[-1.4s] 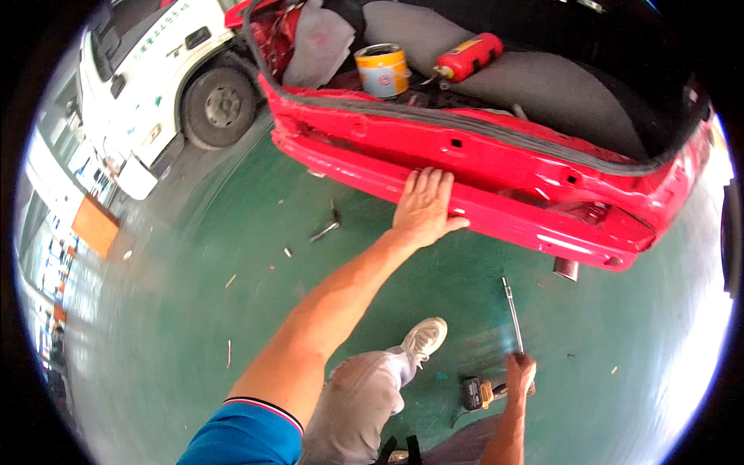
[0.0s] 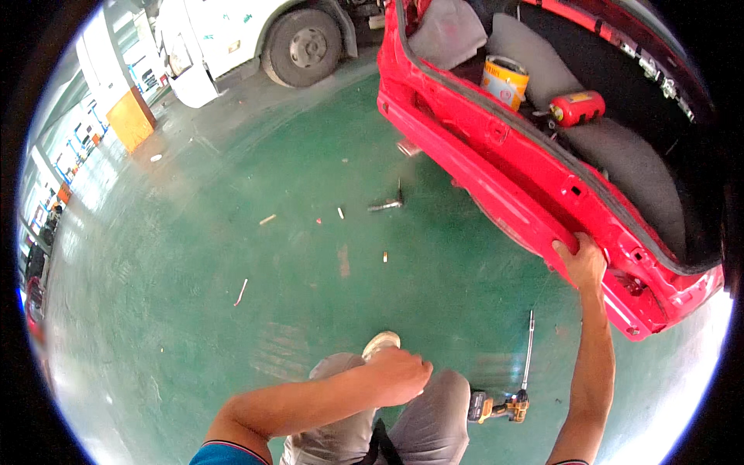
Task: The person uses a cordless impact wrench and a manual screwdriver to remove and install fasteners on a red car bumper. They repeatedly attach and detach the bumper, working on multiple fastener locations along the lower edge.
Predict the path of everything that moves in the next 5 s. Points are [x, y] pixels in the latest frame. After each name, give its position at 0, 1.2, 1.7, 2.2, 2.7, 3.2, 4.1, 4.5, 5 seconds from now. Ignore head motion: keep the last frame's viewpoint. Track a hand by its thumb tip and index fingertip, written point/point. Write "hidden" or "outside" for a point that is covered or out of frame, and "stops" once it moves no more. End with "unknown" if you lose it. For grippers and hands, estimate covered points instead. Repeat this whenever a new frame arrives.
left hand: [415, 396]/[415, 374] [430, 390]/[430, 373] [422, 386]/[422, 367] [431, 384]/[430, 364] [427, 387]/[424, 370] [426, 378]/[423, 365] [428, 376]/[423, 363] [431, 374]/[424, 362] [419, 373]/[417, 359]
right hand: [558, 244]/[577, 235] [492, 415]/[488, 424] [487, 403]/[484, 406] [489, 407]/[485, 413] [479, 400]/[481, 411] [476, 398]/[478, 407] [478, 396]/[480, 405] [487, 396]/[484, 404] [478, 394]/[477, 404]

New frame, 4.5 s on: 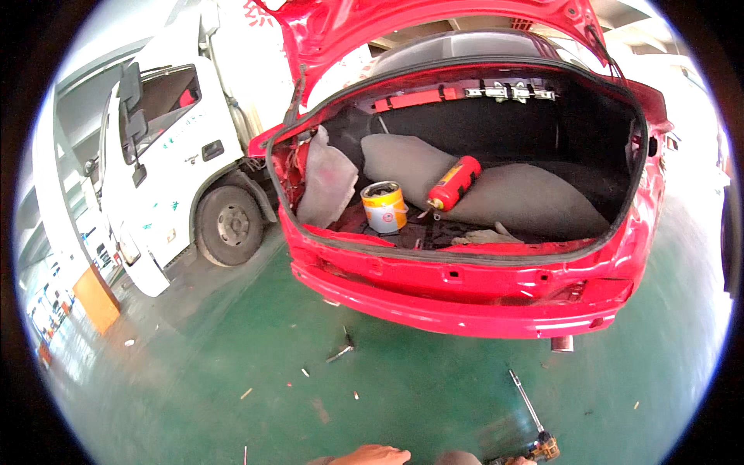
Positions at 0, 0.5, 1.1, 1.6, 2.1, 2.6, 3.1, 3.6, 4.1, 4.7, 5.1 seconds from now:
cordless impact wrench with long extension: [544, 446] [542, 451] [553, 446] [555, 446] [350, 355] stops
ratchet wrench with black-handled driver extension: [349, 346] [349, 346] [349, 346] [349, 346] [349, 346] [344, 353] [395, 388] [425, 412] [394, 392] [384, 405] [405, 424]
small silver socket: [306, 372] [306, 372] [306, 372] [306, 372] [306, 372] [306, 372] [306, 372] [321, 377] [341, 383] [337, 391] [364, 407]
left hand: outside/[404, 462] outside/[400, 462] outside/[398, 463] outside/[400, 464] [343, 395]/[339, 388] [337, 370]/[335, 368] [380, 403]/[378, 407] [317, 378]/[314, 376] [336, 383]/[339, 379] [338, 389]/[338, 386] [371, 404]/[365, 399]
right hand: [521, 456]/[523, 462] [510, 459]/outside [516, 460]/outside [525, 455]/[525, 464] [534, 458]/outside [524, 416]/[526, 415] [394, 378]/[397, 382] [415, 402]/[418, 401] [379, 385]/[382, 381] [376, 389]/[378, 393] [448, 419]/[453, 416]

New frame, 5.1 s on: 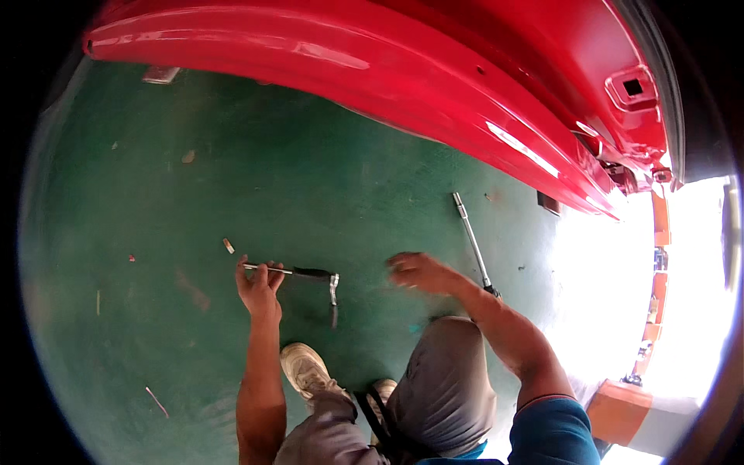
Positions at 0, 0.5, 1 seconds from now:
cordless impact wrench with long extension: [489, 289] [495, 306] [499, 326]
left hand: [263, 266]/[249, 254] [257, 278]/[245, 263] [233, 369]/[209, 339]
right hand: [399, 278]/[396, 265] [466, 318]/[468, 325] [499, 364]/[500, 358]

